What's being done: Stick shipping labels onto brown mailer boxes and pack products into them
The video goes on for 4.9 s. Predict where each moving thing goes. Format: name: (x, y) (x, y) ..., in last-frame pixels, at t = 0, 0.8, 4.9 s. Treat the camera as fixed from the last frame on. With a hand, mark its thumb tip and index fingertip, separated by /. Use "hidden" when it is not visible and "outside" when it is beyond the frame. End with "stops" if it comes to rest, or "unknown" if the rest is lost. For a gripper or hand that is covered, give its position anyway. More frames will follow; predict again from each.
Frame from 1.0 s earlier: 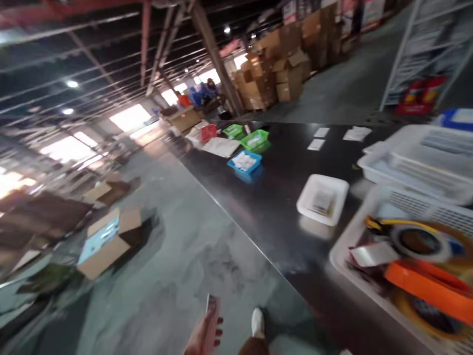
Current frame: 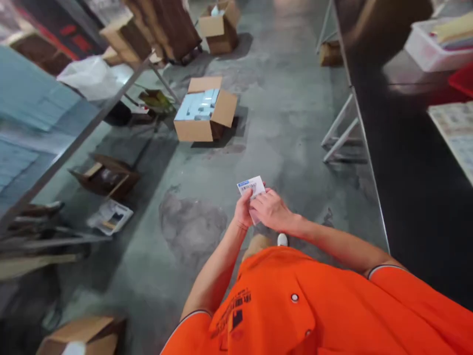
strip of shipping labels: (252, 194) (238, 85) (110, 36)
left hand: (252, 187)/(263, 187) (234, 78)/(238, 81) (108, 33)/(108, 36)
right hand: (253, 210)/(253, 211) (258, 85)/(260, 88) (90, 68)/(86, 63)

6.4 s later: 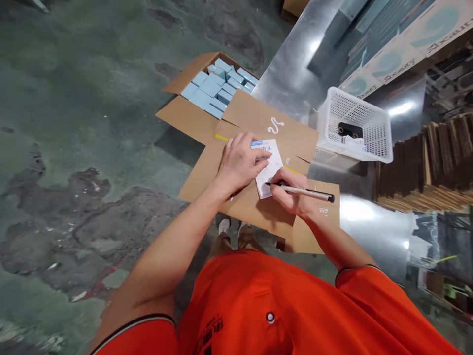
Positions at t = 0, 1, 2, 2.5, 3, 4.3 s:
strip of shipping labels: (268, 167) (268, 168) (268, 168) (268, 168) (274, 170) (277, 281)
black and white pen: (300, 191) (301, 193) (305, 191) (313, 188) (306, 182) (314, 153)
left hand: (265, 161)/(268, 156) (266, 161)/(269, 157) (266, 161)/(268, 157) (266, 161)/(269, 156) (274, 159)/(270, 120) (279, 267)/(270, 259)
right hand: (273, 187)/(274, 189) (275, 185)/(277, 189) (279, 185)/(280, 188) (284, 181)/(286, 184) (292, 166)/(290, 162) (317, 165)/(320, 166)

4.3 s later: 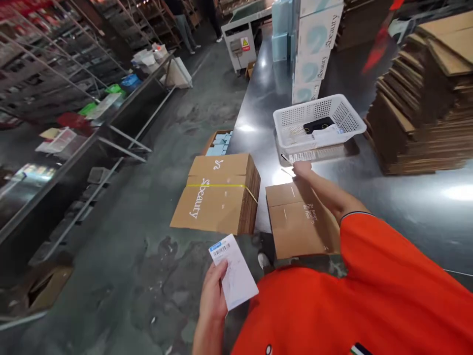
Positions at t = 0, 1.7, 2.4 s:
strip of shipping labels: (234, 271) (198, 205) (211, 199)
black and white pen: (287, 160) (293, 170) (293, 170)
yellow plastic strap: (225, 186) (225, 186) (238, 186)
left hand: (233, 259)/(228, 255) (199, 211)/(200, 207) (216, 196)/(216, 197)
right hand: (290, 168)/(295, 168) (259, 212)/(259, 204) (254, 202)/(252, 201)

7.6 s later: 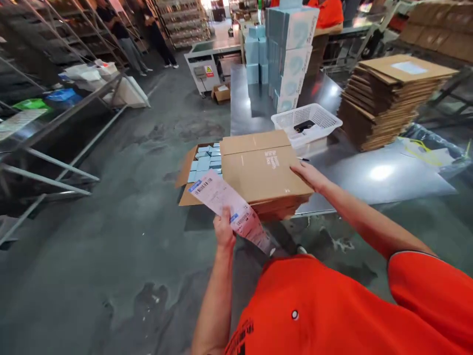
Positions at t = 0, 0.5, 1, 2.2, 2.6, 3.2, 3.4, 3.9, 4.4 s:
strip of shipping labels: (231, 209) (233, 206) (256, 212) (303, 204) (292, 197) (292, 192) (287, 203) (287, 226) (277, 220)
flat brown mailer box: (262, 166) (265, 165) (276, 159) stops
white shipping label: hidden hidden hidden (321, 121) (319, 124) (317, 130) (317, 130) hidden hidden
white shipping label: hidden hidden hidden hidden hidden hidden hidden (306, 125) (282, 157)
left hand: (226, 205)/(227, 201) (225, 207)/(227, 207) (253, 213)/(257, 217) (289, 182)/(285, 193) (277, 183)/(275, 195) (302, 206)/(294, 209) (295, 204)/(290, 209) (278, 208)/(280, 195) (272, 218)/(268, 197)
right hand: (289, 167)/(287, 168) (294, 155)/(292, 150) (261, 162)/(255, 137) (324, 123)/(326, 128) unknown

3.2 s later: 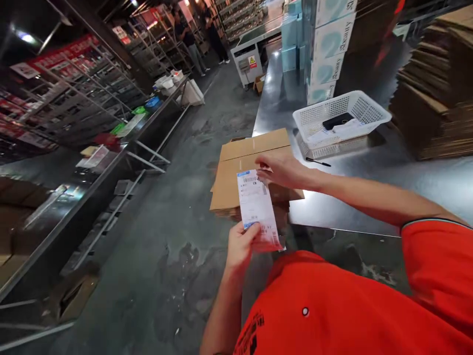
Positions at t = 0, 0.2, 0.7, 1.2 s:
strip of shipping labels: (258, 210) (253, 219) (230, 244) (225, 235)
white shipping label: hidden hidden (273, 144) (256, 172)
left hand: (261, 226)/(260, 226) (258, 222)/(256, 225) (222, 226)/(239, 212) (216, 233)/(229, 211)
right hand: (255, 179)/(252, 175) (251, 217)/(253, 215) (279, 147)/(277, 153) (256, 170)/(260, 171)

